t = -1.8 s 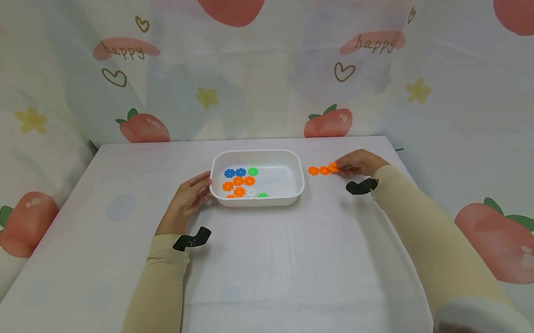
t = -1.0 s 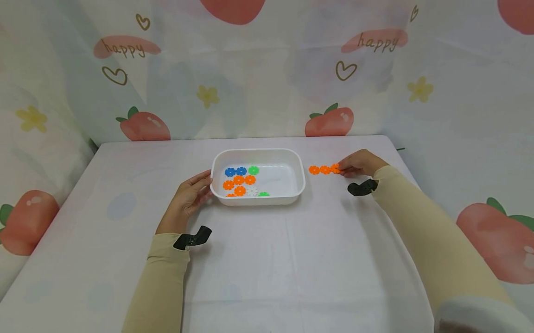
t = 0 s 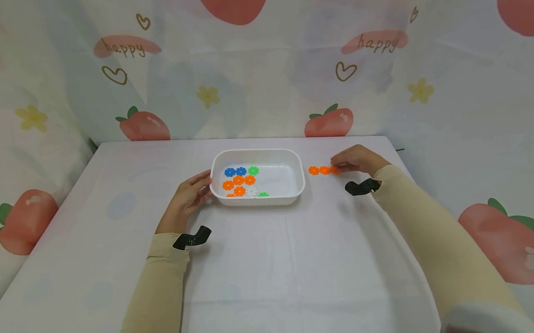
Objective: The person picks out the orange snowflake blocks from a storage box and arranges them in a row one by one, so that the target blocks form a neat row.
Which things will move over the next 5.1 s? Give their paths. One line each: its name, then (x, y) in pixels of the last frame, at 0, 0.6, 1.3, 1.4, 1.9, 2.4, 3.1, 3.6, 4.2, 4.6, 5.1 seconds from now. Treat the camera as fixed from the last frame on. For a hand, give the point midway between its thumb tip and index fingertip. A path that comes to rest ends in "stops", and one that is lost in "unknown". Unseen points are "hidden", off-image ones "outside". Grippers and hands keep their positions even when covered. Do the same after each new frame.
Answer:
right hand: (340, 161) (309, 163) (285, 171) (282, 172) (273, 174) (265, 176) stops

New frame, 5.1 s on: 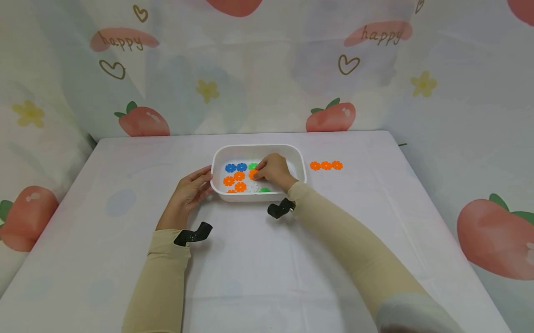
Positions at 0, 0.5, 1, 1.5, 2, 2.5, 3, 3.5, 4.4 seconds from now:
orange snowflake block: (254, 174) (261, 173) (267, 172) (270, 170) (273, 166) (278, 164) (285, 161) (294, 157) (317, 155)
right hand: (265, 174) (273, 172) (279, 171) (280, 168) (283, 165) (289, 162) (296, 158) (304, 155) (327, 152)

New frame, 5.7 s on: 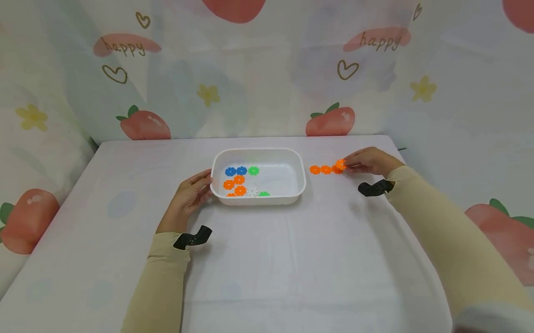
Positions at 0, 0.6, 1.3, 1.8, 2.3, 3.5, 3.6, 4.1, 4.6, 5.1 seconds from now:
right hand: (353, 161) (357, 165) (359, 166) (354, 161) (324, 160) (277, 179) (273, 183) (258, 185) (252, 185) (250, 188)

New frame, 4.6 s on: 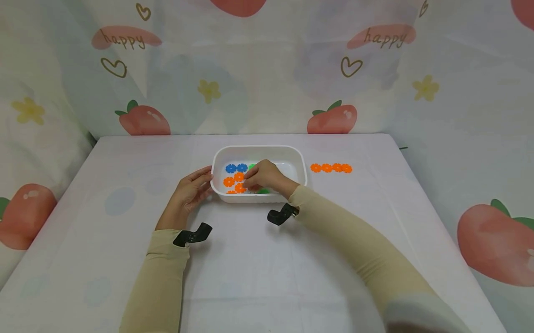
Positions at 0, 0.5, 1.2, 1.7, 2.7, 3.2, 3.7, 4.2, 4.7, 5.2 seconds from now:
orange snowflake block: (240, 188) (240, 188) (239, 188) (239, 188) (239, 187) (238, 187) (238, 183) (248, 180) (259, 178) (268, 176)
right hand: (253, 183) (251, 185) (250, 187) (251, 186) (251, 185) (250, 184) (250, 180) (259, 178) (270, 177) (279, 173)

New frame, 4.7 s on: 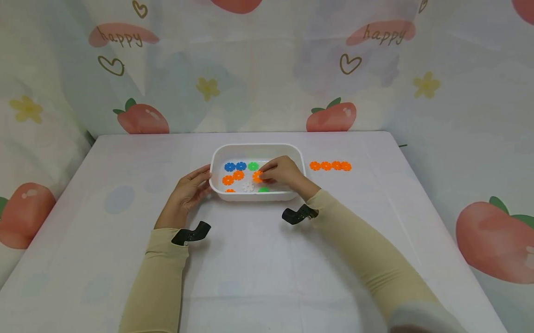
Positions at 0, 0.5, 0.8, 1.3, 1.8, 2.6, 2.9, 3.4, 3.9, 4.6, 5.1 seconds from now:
orange snowflake block: (258, 177) (267, 174) (272, 172) (283, 169) (293, 165) (308, 164) (312, 164) (315, 169) (317, 170) stops
right hand: (269, 175) (278, 172) (284, 170) (296, 167) (307, 164) (321, 162) (325, 162) (328, 167) stops

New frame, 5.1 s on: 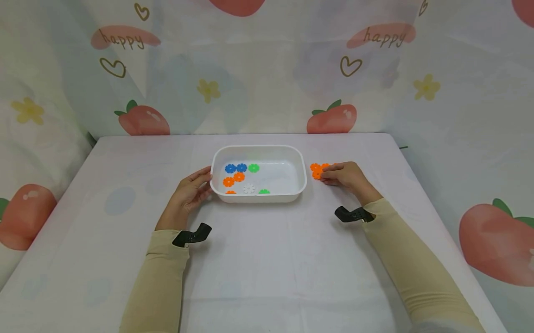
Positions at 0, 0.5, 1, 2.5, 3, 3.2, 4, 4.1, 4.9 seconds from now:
right hand: (331, 172) (333, 172) (329, 166) (239, 183) (239, 188) stops

